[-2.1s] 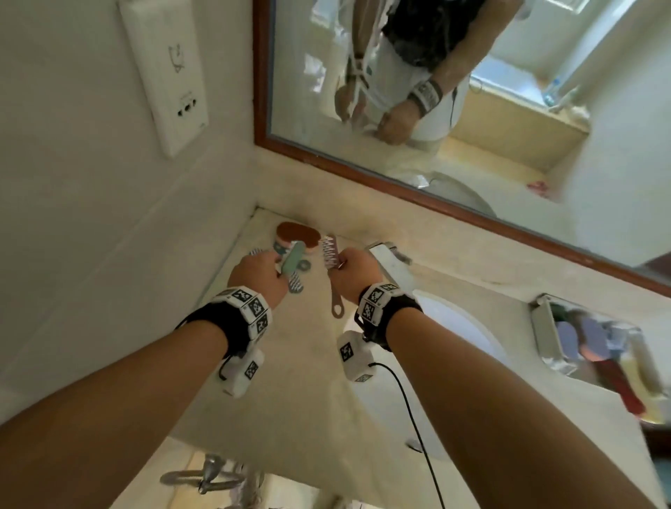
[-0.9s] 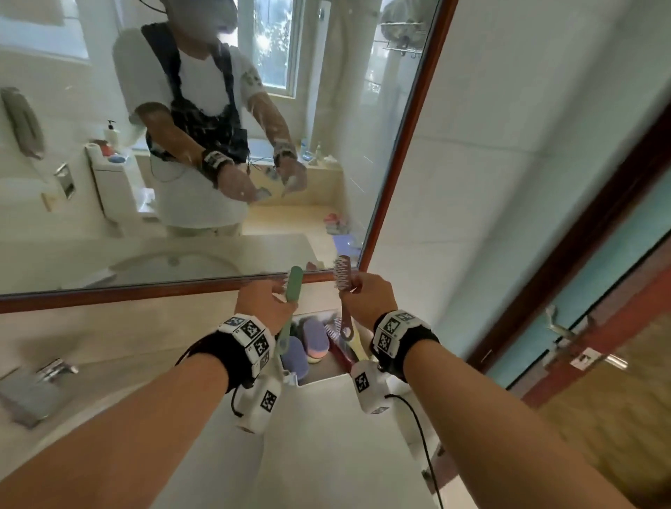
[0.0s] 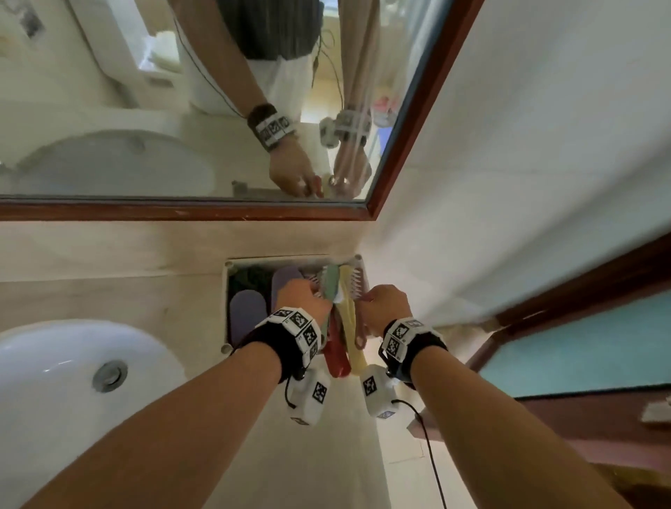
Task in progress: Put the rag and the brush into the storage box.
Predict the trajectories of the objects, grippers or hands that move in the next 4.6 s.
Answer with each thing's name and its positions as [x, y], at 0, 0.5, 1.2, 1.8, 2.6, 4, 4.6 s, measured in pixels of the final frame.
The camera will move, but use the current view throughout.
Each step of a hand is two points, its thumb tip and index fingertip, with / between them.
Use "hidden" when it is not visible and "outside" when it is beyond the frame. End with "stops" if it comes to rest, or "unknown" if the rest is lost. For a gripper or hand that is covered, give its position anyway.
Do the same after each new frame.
green brush: [329, 292] [344, 301] [337, 304] [330, 307] stops
left hand: [327, 292]/[322, 307] [338, 307]/[336, 299] [93, 335]/[92, 321] outside outside outside outside
right hand: [358, 304]/[361, 314] [364, 297]/[363, 298] [172, 293]/[181, 300] outside outside outside outside

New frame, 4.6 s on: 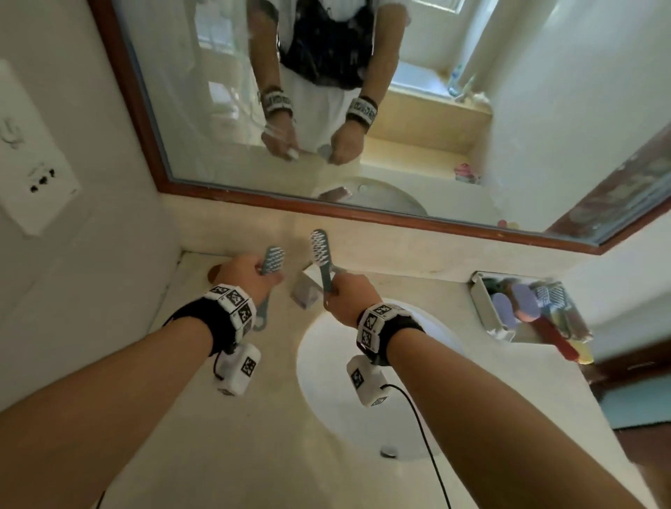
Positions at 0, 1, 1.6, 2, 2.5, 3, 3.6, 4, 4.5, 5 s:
blue-gray brush: [324, 267] [639, 312] [592, 308] [570, 307] [563, 310] stops
blue-gray brush: [267, 285] [567, 305] [561, 311] [552, 307] [545, 306] stops
brown oval sponge: [216, 273] [216, 273] [216, 273] [216, 273] [216, 273] [216, 273] [216, 273] [216, 273] [228, 276] [237, 270]
left hand: [286, 272]/[272, 282] [571, 294]/[563, 310] [562, 314]/[560, 319] [546, 307]/[554, 313] [558, 293]/[551, 295] [479, 310]/[470, 309] [285, 338]/[278, 332] [220, 320]/[213, 322] [199, 327]/[192, 325] [211, 309]/[207, 304]
right hand: [329, 293]/[333, 298] [634, 339]/[634, 350] [604, 327]/[603, 333] [574, 322]/[576, 328] [600, 302]/[593, 305] [549, 297]/[545, 296] [350, 315]/[346, 312] [273, 295]/[274, 288] [236, 297]/[240, 271] [243, 286]/[252, 268]

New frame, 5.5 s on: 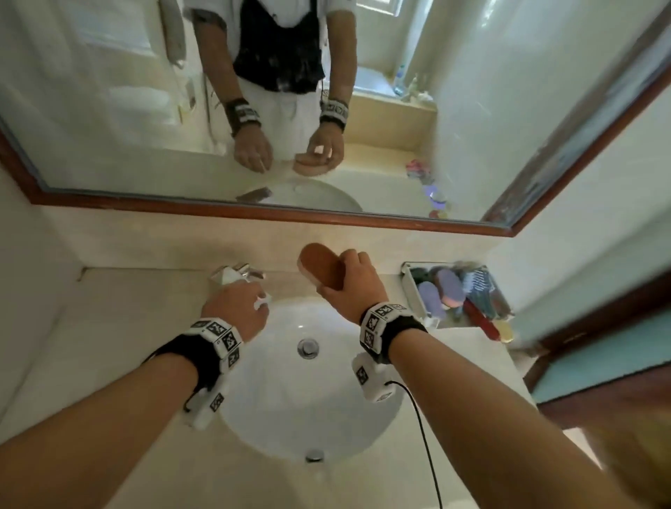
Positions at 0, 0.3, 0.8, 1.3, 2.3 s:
brown oval sponge: [322, 267] [464, 296] [512, 306] [458, 285] [444, 292]
left hand: [266, 301]/[265, 295] [382, 329]/[377, 320] [447, 345]/[434, 325] [434, 381]/[421, 338] [434, 383]/[421, 337]
right hand: [319, 290]/[339, 266] [462, 319]/[473, 294] [507, 322]/[514, 304] [452, 296]/[461, 283] [456, 296]/[458, 294]

